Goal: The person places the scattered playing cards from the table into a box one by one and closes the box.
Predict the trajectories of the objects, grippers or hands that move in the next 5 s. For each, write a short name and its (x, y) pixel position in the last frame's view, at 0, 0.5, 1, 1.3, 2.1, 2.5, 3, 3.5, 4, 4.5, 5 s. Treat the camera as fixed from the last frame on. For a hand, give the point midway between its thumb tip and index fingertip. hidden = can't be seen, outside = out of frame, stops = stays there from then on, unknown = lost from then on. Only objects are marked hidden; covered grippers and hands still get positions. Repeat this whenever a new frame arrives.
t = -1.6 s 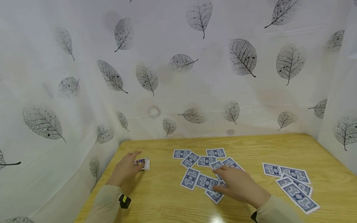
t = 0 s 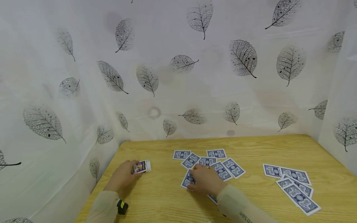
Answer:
purple playing card box: (141, 167) (142, 170) (147, 175) (151, 177) (166, 181) (169, 182) (171, 182) (171, 178) (171, 177) (173, 176) (174, 176)
blue-backed playing card: (189, 180) (189, 180) (191, 182) (193, 182) (202, 184) (204, 184) (204, 184) (204, 183) (204, 180) stops
blue-backed playing card: hidden hidden hidden hidden hidden hidden (213, 183) (213, 183) (216, 182) (220, 185) (220, 183)
left hand: (140, 169) (141, 173) (146, 178) (150, 180) (164, 186) (167, 187) (169, 186) (170, 183) (171, 182) (173, 182) (174, 182)
right hand: (189, 182) (191, 185) (194, 187) (196, 188) (205, 189) (207, 189) (208, 187) (207, 185) (207, 182) (208, 177) (218, 177)

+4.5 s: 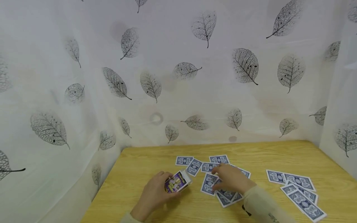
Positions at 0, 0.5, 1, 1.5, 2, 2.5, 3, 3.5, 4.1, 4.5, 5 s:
purple playing card box: (177, 182) (179, 182) (180, 184) (182, 186) (183, 187) (184, 188) (184, 188) (185, 196) (184, 192) stops
blue-backed playing card: (243, 172) (239, 172) (235, 172) (237, 174) (239, 176) (239, 176) (239, 176) (238, 175) (240, 175) (239, 172) (238, 169)
left hand: (177, 188) (178, 189) (180, 191) (183, 193) (185, 192) (185, 194) (185, 195) (184, 197) (182, 192) stops
right hand: (212, 183) (222, 183) (231, 176) (234, 174) (234, 173) (234, 175) (234, 174) (235, 172) (238, 168) (239, 165) (237, 160)

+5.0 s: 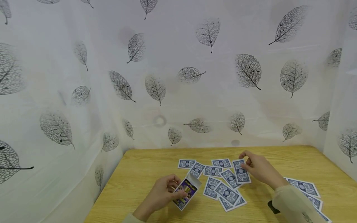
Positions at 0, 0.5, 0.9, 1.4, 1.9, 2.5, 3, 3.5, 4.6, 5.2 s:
blue-backed playing card: (242, 172) (240, 168) (238, 165) (235, 162) (227, 162) (214, 168) (207, 172) (204, 174) (199, 179) (199, 179)
right hand: (240, 163) (241, 160) (243, 159) (242, 158) (236, 159) (222, 166) (215, 170) (213, 172) (207, 177) (206, 177)

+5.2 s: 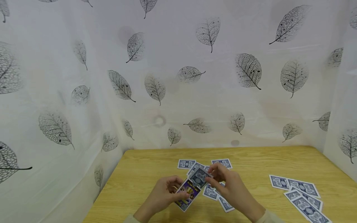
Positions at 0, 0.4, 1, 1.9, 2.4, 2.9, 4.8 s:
blue-backed playing card: (310, 211) (310, 211) (310, 211) (310, 211) (310, 211) (310, 211) (305, 205)
right hand: (206, 178) (206, 178) (207, 177) (200, 185) (199, 189) (212, 182) (293, 198)

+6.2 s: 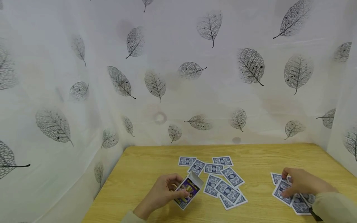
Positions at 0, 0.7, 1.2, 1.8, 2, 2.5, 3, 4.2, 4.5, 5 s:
blue-backed playing card: (284, 192) (282, 188) (277, 178) (271, 165) (266, 160) (253, 157) (240, 160) (219, 166) (215, 168) (210, 170)

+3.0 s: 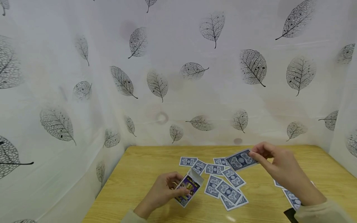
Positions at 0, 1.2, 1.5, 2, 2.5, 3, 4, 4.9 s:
blue-backed playing card: (242, 160) (221, 166) (217, 168) (212, 169) (209, 170) (205, 173) (204, 176) (198, 180)
right hand: (251, 156) (230, 163) (226, 164) (221, 166) (217, 168) (214, 170) (212, 173) (204, 178)

